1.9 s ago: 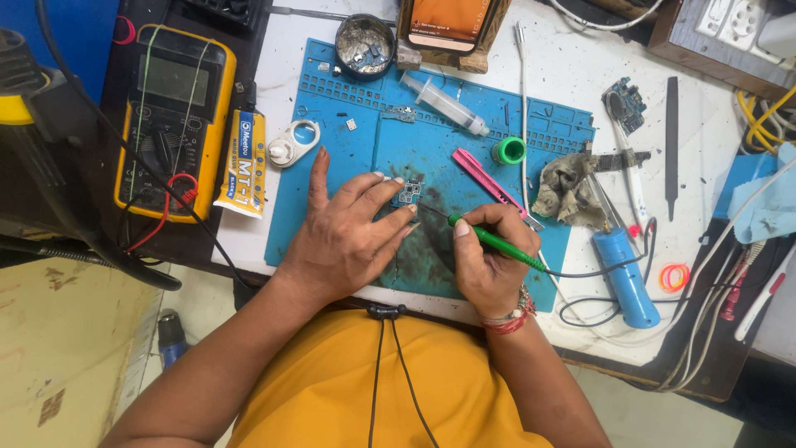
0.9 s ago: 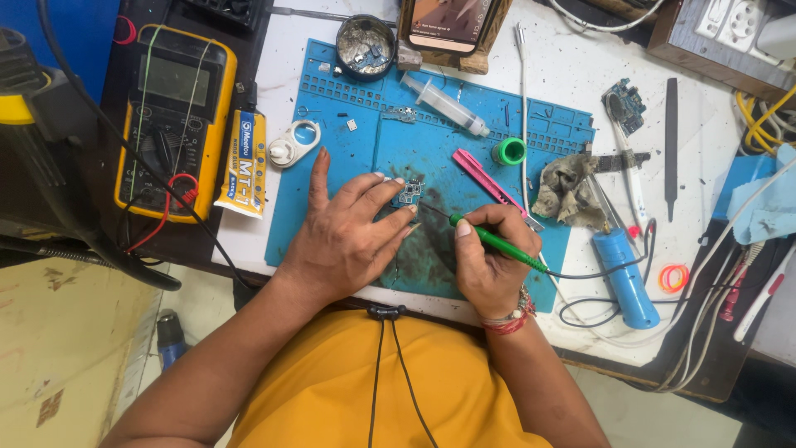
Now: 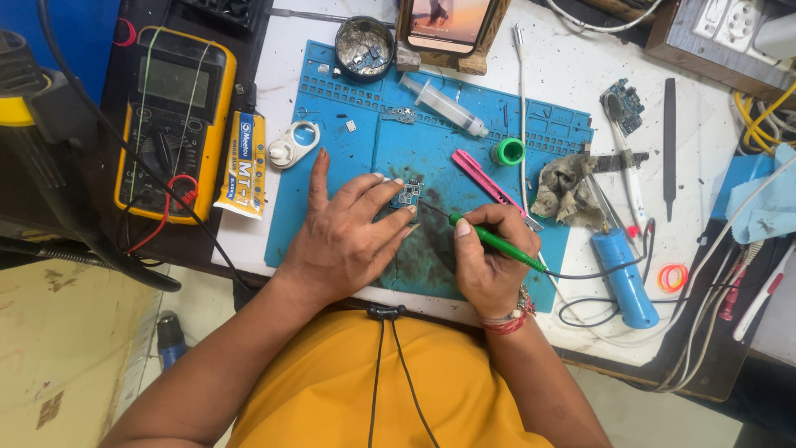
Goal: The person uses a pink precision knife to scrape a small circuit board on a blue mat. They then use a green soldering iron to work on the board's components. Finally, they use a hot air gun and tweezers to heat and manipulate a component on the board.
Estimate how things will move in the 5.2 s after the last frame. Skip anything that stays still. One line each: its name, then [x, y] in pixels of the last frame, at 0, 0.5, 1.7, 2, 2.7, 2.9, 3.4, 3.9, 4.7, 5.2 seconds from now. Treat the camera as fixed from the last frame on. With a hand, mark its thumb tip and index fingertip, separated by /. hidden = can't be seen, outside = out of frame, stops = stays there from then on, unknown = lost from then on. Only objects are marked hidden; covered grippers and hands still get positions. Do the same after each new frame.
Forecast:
green soldering iron: [490, 239] [490, 239] outside outside hidden hidden hidden hidden hidden hidden
pink precision knife: [486, 183] [486, 183] [486, 183] [486, 183] [486, 183] [486, 183] [508, 179] [550, 217] [528, 252] [509, 253]
clear plastic syringe: [444, 105] [444, 105] [444, 105] [444, 105] [444, 105] [444, 105] [444, 105] [479, 121] [403, 222] [403, 223]
left hand: [407, 233]/[408, 212] [406, 233]/[407, 212] [402, 234]/[407, 215] [402, 233]/[407, 212] [404, 235]/[405, 214] [408, 235]/[409, 214] [408, 233]/[410, 201] [453, 123]/[479, 95] [386, 225]/[394, 201] [386, 223]/[397, 201]
right hand: [465, 218]/[471, 220] [466, 218]/[470, 220] outside outside outside [549, 215]/[554, 201] [511, 205]/[516, 194] [529, 235]/[537, 212] [490, 239]/[479, 210] [466, 241]/[460, 215]

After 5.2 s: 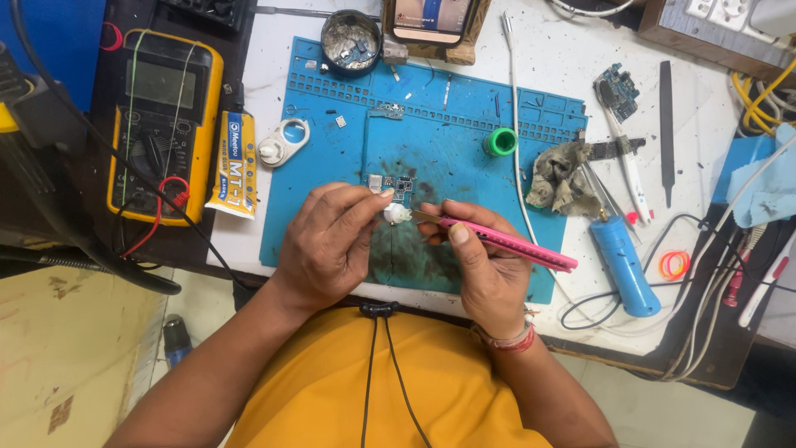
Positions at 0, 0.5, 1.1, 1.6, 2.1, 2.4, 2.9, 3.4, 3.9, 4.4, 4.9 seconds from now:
pink precision knife: [504, 241] [495, 264] [501, 225] [493, 259] [483, 262] [480, 262] [474, 264] [465, 263] [468, 262] [468, 263] [456, 256]
clear plastic syringe: [394, 214] [391, 213] [392, 210] [337, 132] [325, 142] stops
left hand: [377, 215]/[387, 192] [370, 217]/[381, 194] [371, 215]/[379, 192] [362, 186]/[363, 155] [400, 239]/[392, 189] [399, 236]/[391, 187] stops
right hand: [458, 230]/[453, 205] [442, 238]/[439, 215] [466, 221]/[454, 204] [450, 233]/[453, 209] [441, 233]/[441, 216] [445, 232]/[450, 218] [435, 237]/[444, 234] [429, 238]/[438, 232] [431, 237]/[440, 231] [431, 236]/[441, 232] [422, 236]/[429, 224]

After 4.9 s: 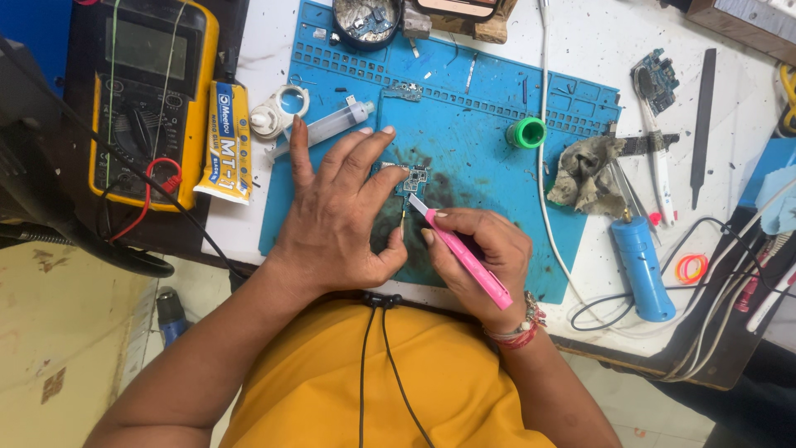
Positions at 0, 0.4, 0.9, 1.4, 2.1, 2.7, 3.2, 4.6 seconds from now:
pink precision knife: [468, 258] [473, 261] [480, 261] [472, 260] [465, 259] [473, 258] [515, 198] [539, 189]
left hand: [400, 232]/[396, 175] [400, 232]/[396, 175] [400, 232]/[396, 173] [400, 232]/[396, 175] [399, 231]/[397, 174] [400, 231]/[399, 172] [395, 229]/[405, 174] [222, 248]/[185, 210]
right hand: [431, 233]/[440, 221] [435, 232]/[446, 224] [441, 226]/[454, 220] [436, 230]/[447, 222] [431, 232]/[438, 220] [437, 232]/[448, 223] [537, 225]/[550, 193] [717, 179]/[719, 171]

